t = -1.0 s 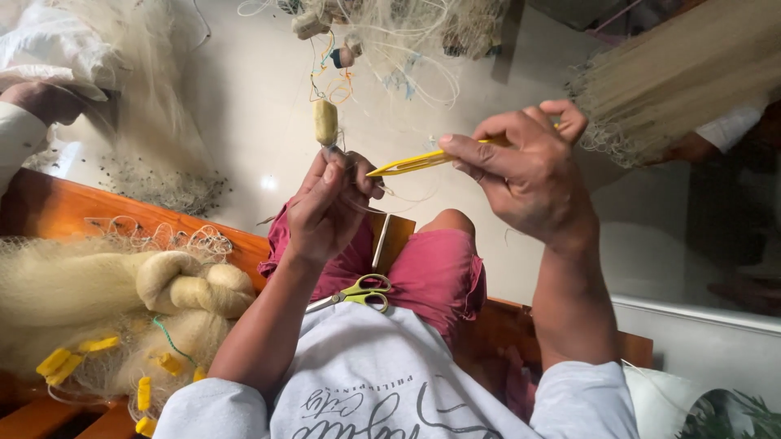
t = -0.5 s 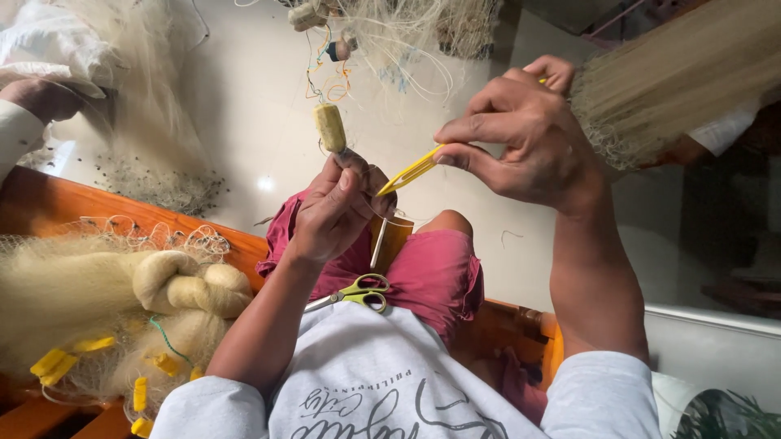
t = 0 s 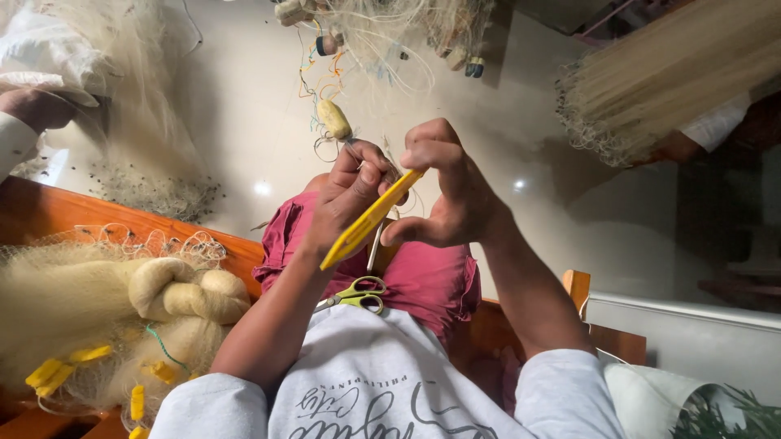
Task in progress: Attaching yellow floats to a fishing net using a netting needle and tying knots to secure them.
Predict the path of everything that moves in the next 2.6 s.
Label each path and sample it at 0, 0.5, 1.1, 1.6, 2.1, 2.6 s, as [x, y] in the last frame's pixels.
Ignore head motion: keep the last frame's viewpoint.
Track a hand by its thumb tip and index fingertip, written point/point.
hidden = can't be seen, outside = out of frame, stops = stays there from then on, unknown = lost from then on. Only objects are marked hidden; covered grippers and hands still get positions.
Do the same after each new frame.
yellow netting needle: [381, 209] [475, 219] [621, 215] [476, 321] [423, 140] [387, 144]
pale yellow float on net line: [333, 118] [327, 119] [282, 115] [272, 114] [286, 116] [289, 114]
left hand: [373, 167]/[378, 161] [363, 165]/[367, 160] [312, 178]/[305, 174] [359, 169]/[313, 170] [322, 154]/[318, 173] [320, 155]/[323, 163]
right hand: [388, 246]/[406, 159] [422, 203]/[409, 164] [697, 212]/[675, 172] [453, 349]/[395, 323] [375, 161]/[386, 141] [376, 139]/[379, 140]

